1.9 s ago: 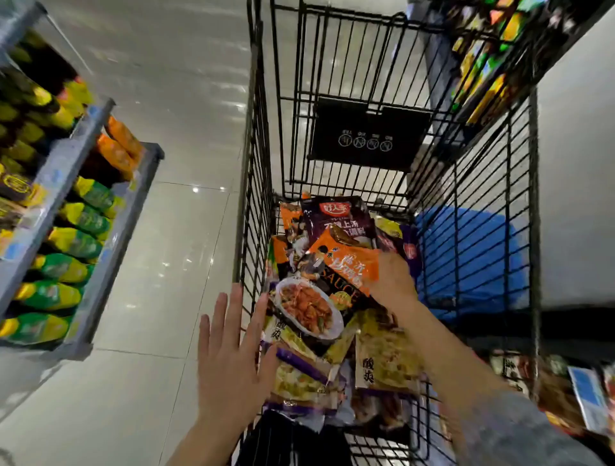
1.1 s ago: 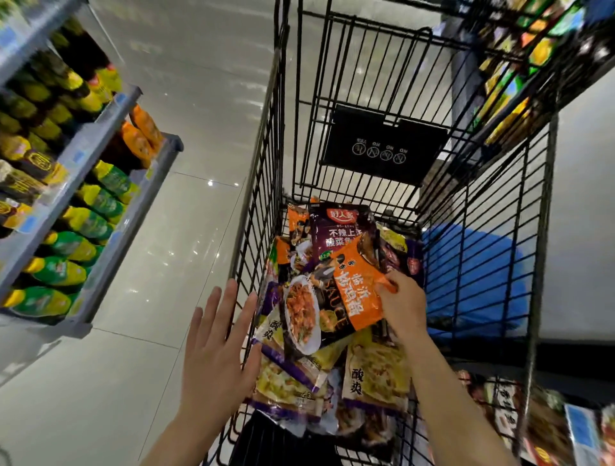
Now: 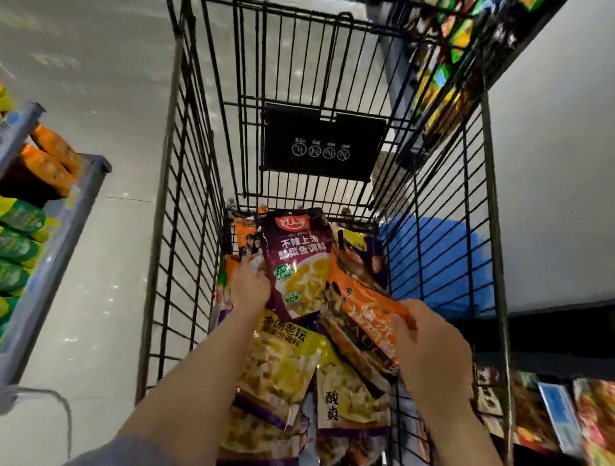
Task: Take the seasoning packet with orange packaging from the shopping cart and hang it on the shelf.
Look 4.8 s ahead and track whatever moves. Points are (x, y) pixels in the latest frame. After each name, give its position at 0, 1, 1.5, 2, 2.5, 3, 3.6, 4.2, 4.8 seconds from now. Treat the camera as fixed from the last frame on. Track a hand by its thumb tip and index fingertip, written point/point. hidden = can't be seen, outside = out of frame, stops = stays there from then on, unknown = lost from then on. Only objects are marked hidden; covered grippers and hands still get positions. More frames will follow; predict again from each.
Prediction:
orange sauce packet: (363, 322) (367, 325) (370, 363) (336, 365) (368, 378) (332, 375) (338, 385) (367, 412) outside
pair of orange sauce packets: (247, 242) (257, 243) (274, 382) (268, 421) (276, 391) (279, 405) (287, 427) (310, 441) outside
left hand: (259, 271)/(251, 256) (263, 283)/(263, 282) (280, 447)/(281, 447) (242, 449)/(235, 414) (259, 361)/(216, 343) (255, 366)/(245, 347) (271, 405)/(236, 349) (296, 376)/(282, 341) outside/(326, 444)
right hand: (394, 312)/(389, 309) (396, 324)/(395, 315) (408, 356)/(389, 332) (339, 336)/(315, 337) (390, 351)/(376, 368) (302, 315)/(293, 320) (308, 345)/(289, 334) (333, 357)/(331, 357) (367, 410)/(362, 404)

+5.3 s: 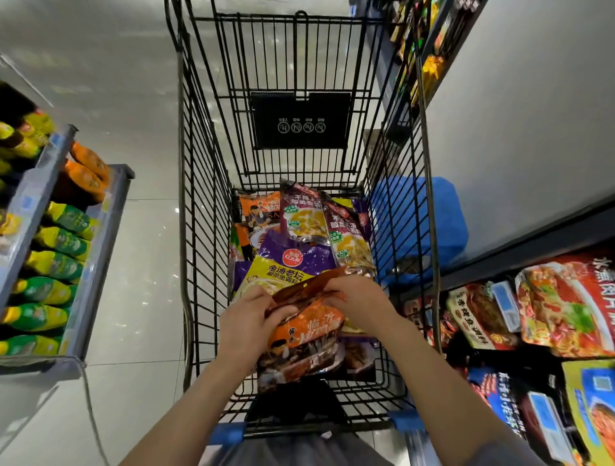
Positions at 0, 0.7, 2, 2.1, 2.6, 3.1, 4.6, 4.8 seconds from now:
orange sauce packet: (306, 336) (319, 386) hidden hidden hidden hidden hidden hidden
pair of orange sauce packets: (274, 357) (244, 394) hidden hidden hidden hidden hidden hidden
left hand: (297, 302)/(274, 311) (285, 344)/(287, 332) unknown
right hand: (322, 298)/(319, 294) (355, 342)/(343, 331) unknown

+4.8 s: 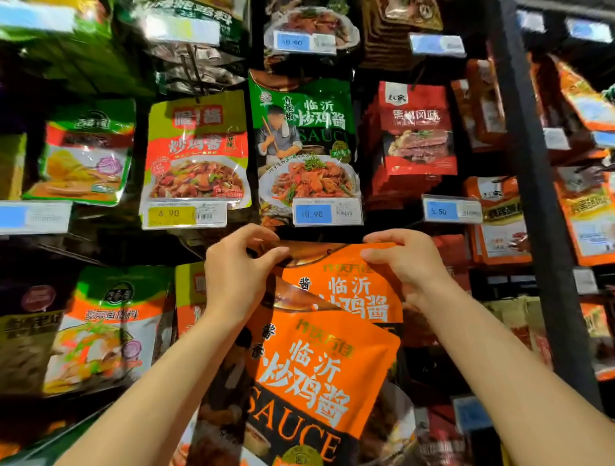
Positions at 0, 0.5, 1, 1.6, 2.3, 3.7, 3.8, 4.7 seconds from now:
orange sauce packet: (356, 300) (368, 303) (377, 315) (367, 302) (360, 285) (307, 308) (308, 307) (312, 272)
pair of orange sauce packets: (298, 389) (331, 389) (345, 413) (314, 388) (317, 363) (308, 438) (302, 436) (346, 409)
left hand: (290, 243)/(280, 239) (296, 241)/(294, 224) (302, 243)/(300, 226) (285, 236)/(282, 225) (287, 231)/(280, 227) (258, 310)/(251, 301) (254, 309)/(246, 300) (262, 236)/(252, 242)
right hand: (359, 255)/(361, 239) (371, 256)/(368, 249) (385, 260)/(385, 256) (360, 229)/(362, 218) (356, 236)/(379, 216) (309, 371)/(309, 320) (313, 365)/(312, 323) (375, 311)/(393, 281)

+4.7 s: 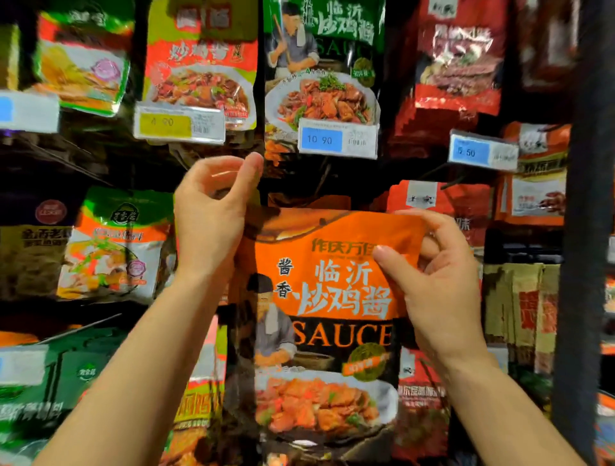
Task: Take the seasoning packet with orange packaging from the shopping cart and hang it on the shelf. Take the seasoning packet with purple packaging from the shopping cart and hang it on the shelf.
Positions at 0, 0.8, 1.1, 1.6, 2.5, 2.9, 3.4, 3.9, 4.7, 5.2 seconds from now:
pair of orange sauce packets: (325, 336) (320, 275) (324, 266) (318, 250) (125, 380) hidden hidden hidden hidden hidden
left hand: (256, 153)/(246, 160) (291, 221)/(268, 184) (319, 272)/(318, 232) (315, 309)/(315, 262) unknown
right hand: (372, 248)/(396, 217) (355, 203)/(377, 182) (321, 257)/(332, 216) (322, 282)/(327, 244) outside unknown

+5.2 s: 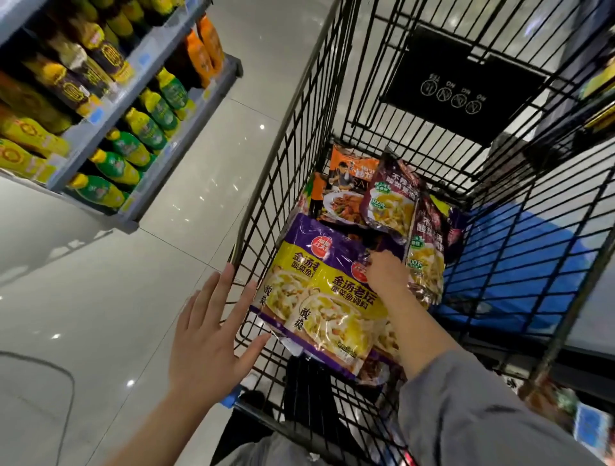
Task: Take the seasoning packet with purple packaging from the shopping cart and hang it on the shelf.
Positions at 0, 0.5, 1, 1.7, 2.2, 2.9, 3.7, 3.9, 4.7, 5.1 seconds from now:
pair of purple and yellow seasoning packets: (332, 303) (324, 298) (315, 314) (343, 355) (383, 350) (367, 364) (374, 365) (378, 375) (373, 371) (359, 371)
purple and yellow seasoning packet: (386, 336) (386, 336) (386, 336) (386, 336) (395, 289) (395, 255) (392, 265) (354, 299) (338, 317) (322, 308)
left hand: (265, 330)/(249, 279) (264, 328)/(249, 280) (265, 332)/(251, 281) (290, 339)/(301, 294) (382, 277)/(373, 275) (383, 263)/(375, 266) (333, 250)/(339, 255) (310, 330)/(315, 335) (328, 313)/(359, 299) (331, 295)/(337, 285)
right hand: (373, 263)/(372, 258) (337, 247)/(338, 246) (337, 265)/(331, 263) (394, 385)/(391, 368) (422, 419)/(416, 407) (413, 422)/(410, 417) (420, 416)/(421, 396) (420, 418)/(423, 401) (413, 415)/(414, 402) (395, 406)/(389, 399)

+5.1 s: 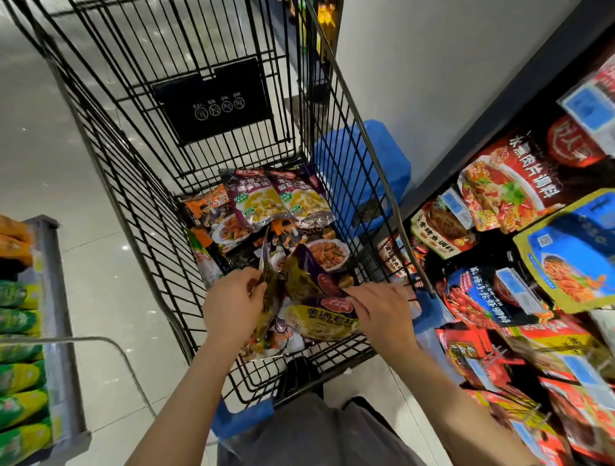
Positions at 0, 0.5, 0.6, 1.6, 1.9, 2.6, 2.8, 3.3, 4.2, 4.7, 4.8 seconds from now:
pair of purple and yellow seasoning packets: (317, 298) (340, 304) (364, 305) hidden hidden hidden hidden hidden hidden hidden hidden
purple and yellow seasoning packet: (266, 293) (268, 295) (283, 293) hidden hidden hidden hidden hidden hidden hidden hidden
left hand: (260, 279)/(259, 271) (253, 276)/(263, 264) (264, 262)/(275, 249) unknown
right hand: (353, 293)/(351, 295) (380, 277)/(378, 274) (415, 276)/(408, 274) unknown

